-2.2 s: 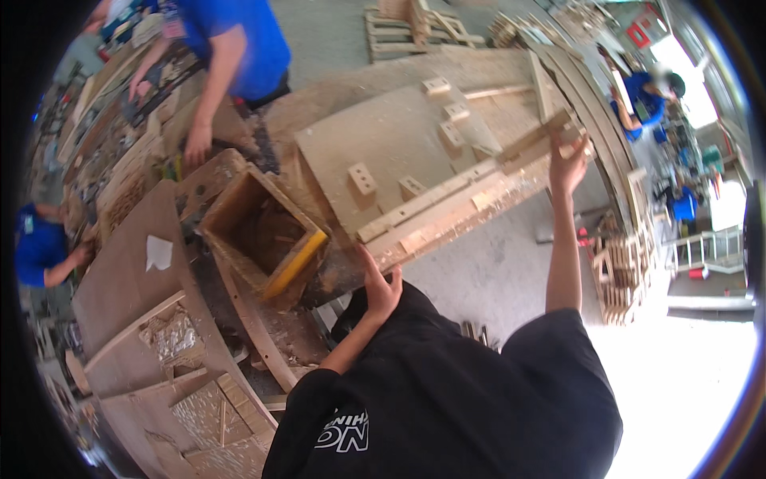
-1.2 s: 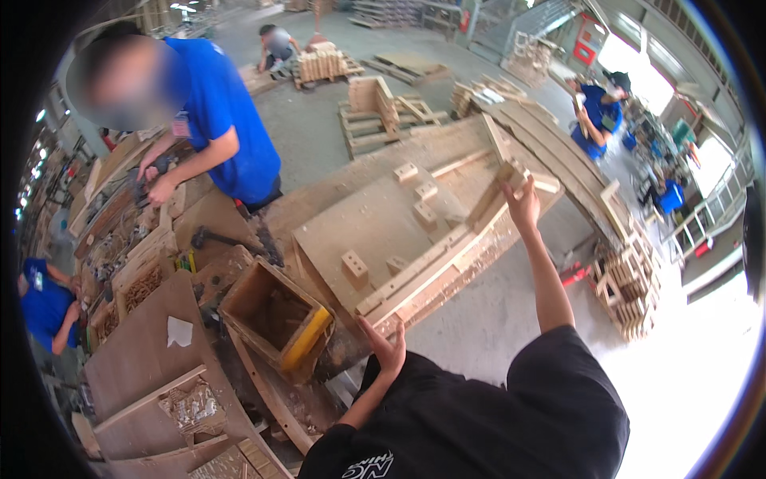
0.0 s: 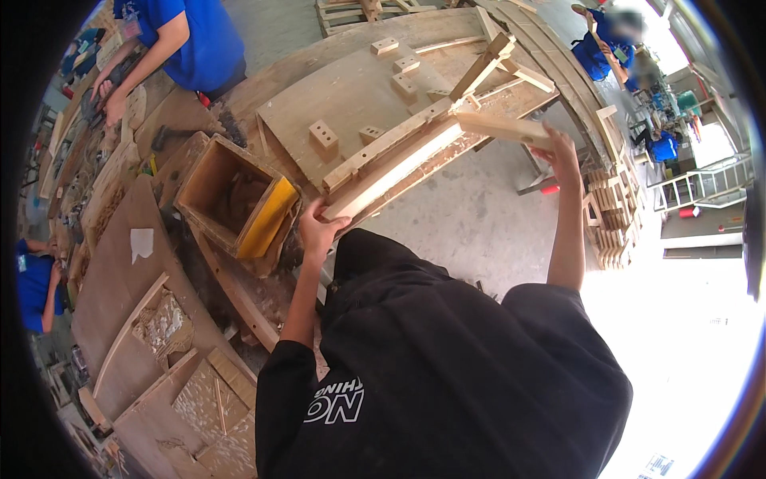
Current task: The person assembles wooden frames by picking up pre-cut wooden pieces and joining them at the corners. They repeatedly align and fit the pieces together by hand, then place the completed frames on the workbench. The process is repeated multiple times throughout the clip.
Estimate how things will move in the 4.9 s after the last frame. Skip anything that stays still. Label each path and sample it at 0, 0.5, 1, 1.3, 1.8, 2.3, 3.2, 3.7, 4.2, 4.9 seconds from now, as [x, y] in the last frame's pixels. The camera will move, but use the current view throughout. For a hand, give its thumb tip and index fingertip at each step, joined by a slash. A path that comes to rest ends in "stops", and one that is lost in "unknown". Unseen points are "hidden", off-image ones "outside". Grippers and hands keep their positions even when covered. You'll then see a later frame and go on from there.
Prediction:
L-shaped wooden frame piece: [437, 135] [445, 37] outside outside outside [410, 14] outside [523, 23] [495, 46] [461, 15]
left hand: [347, 217]/[319, 197] [310, 253]/[292, 212] [302, 263]/[272, 232] [262, 248]/[231, 237] [246, 197]/[213, 188] [183, 137]/[160, 133] [258, 52]/[252, 24] [397, 84]/[385, 66] [348, 147]/[322, 136] [356, 128]/[335, 117]
right hand: [543, 120]/[539, 129] [621, 171]/[623, 141] [588, 85]/[581, 46] [527, 38]/[513, 15] [492, 21]/[494, 3] [477, 14]/outside [532, 62]/[543, 36] [530, 80]/[535, 87] [509, 86]/[518, 94] [477, 10]/[474, 12]

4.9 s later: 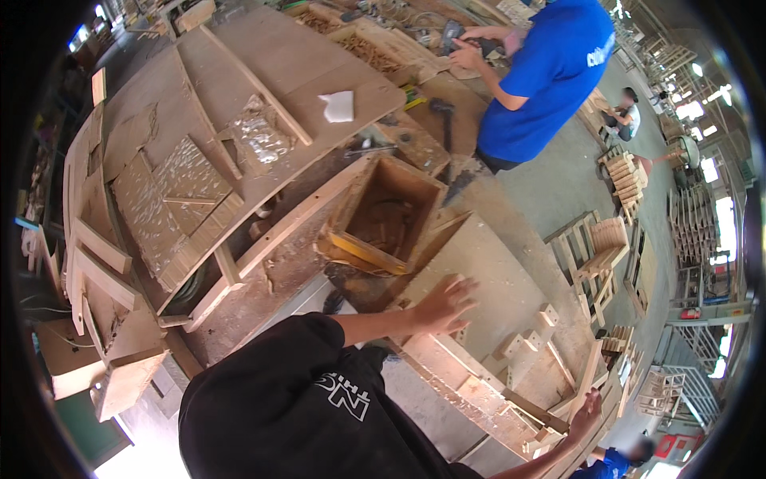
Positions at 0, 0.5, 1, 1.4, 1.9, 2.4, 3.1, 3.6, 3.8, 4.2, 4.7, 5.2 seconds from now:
L-shaped wooden frame piece: [589, 377] [583, 382] [586, 379] [594, 384] [591, 383] [593, 383] [592, 380] [586, 375] [584, 392] [579, 359] hidden hidden
L-shaped wooden frame piece: hidden hidden hidden [481, 57] [481, 57] [481, 57] [481, 57] [481, 57] [481, 57] [481, 57] [481, 57] [287, 145]
left hand: [465, 322]/[473, 300] [410, 159]/[392, 158] [404, 151]/[385, 154] [396, 147]/[382, 149] [391, 146]/[377, 147] [390, 146]/[378, 146] [387, 144]/[379, 148] [398, 149]/[387, 152] [391, 148]/[378, 154] [399, 152]/[388, 153] [409, 157]/[406, 152] [432, 160]/[433, 150]
right hand: [595, 391]/[594, 387] [588, 390]/[575, 405] [580, 391]/[575, 402] [577, 388]/[571, 403] [576, 389]/[575, 402] [575, 389]/[574, 403] [575, 388]/[574, 401] [581, 389]/[580, 400] [586, 377]/[582, 391] [587, 369]/[596, 381] [405, 157]/[414, 143] [214, 156]/[225, 131]

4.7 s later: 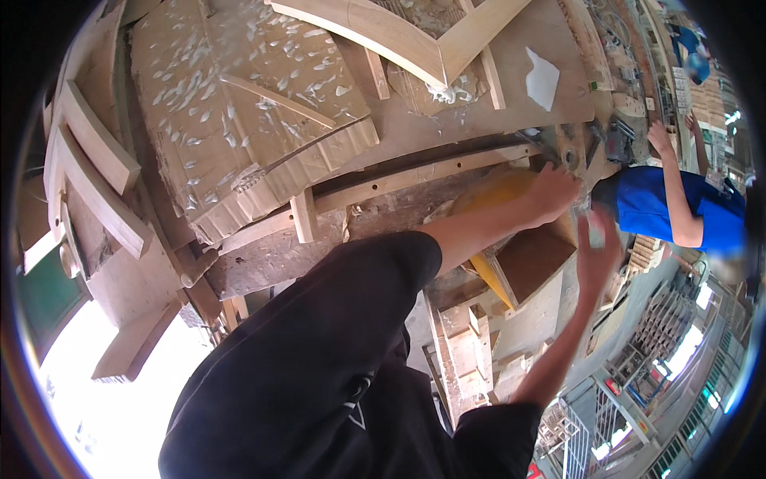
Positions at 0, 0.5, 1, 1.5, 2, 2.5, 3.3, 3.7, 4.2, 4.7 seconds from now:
L-shaped wooden frame piece: [416, 53] [433, 62] [603, 20] [618, 110] [617, 232] [612, 412] [560, 456] [469, 400] [472, 384] [482, 394]
left hand: [573, 198]/[572, 190] [582, 210]/[588, 199] [577, 197]/[578, 195] [572, 200]/[580, 191] [563, 212]/[567, 199] [588, 262]/[648, 294] [547, 385]/[587, 371] [439, 368]/[460, 368] [462, 358]/[476, 371] [461, 335]/[496, 335]
right hand: [584, 218]/[597, 208] [346, 35]/[381, 6] unknown

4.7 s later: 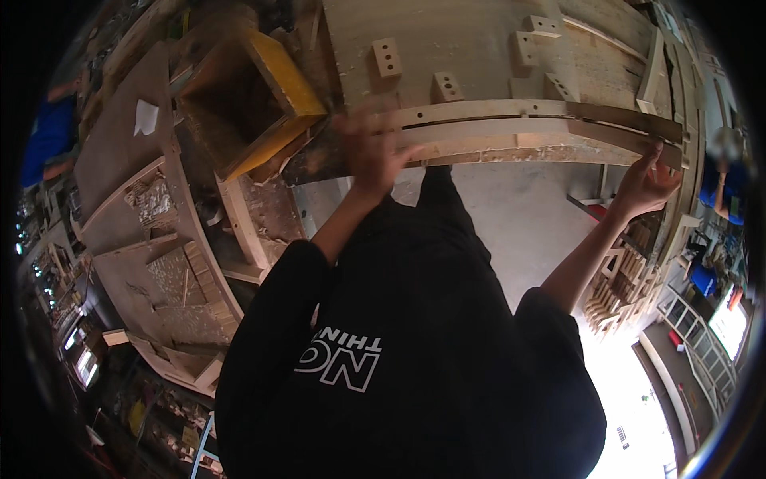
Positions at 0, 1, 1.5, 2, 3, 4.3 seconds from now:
L-shaped wooden frame piece: [539, 127] [551, 126] [549, 127] [542, 138] [615, 130] [670, 93]
left hand: [412, 141]/[393, 103] [375, 155]/[346, 132] [385, 164]/[346, 128] [457, 162]/[470, 124] unknown
right hand: [651, 137]/[671, 158] [646, 127]/[675, 154] [633, 122]/[673, 154] [601, 230]/[578, 242] [697, 234]/[726, 254] [646, 128]/[647, 145]

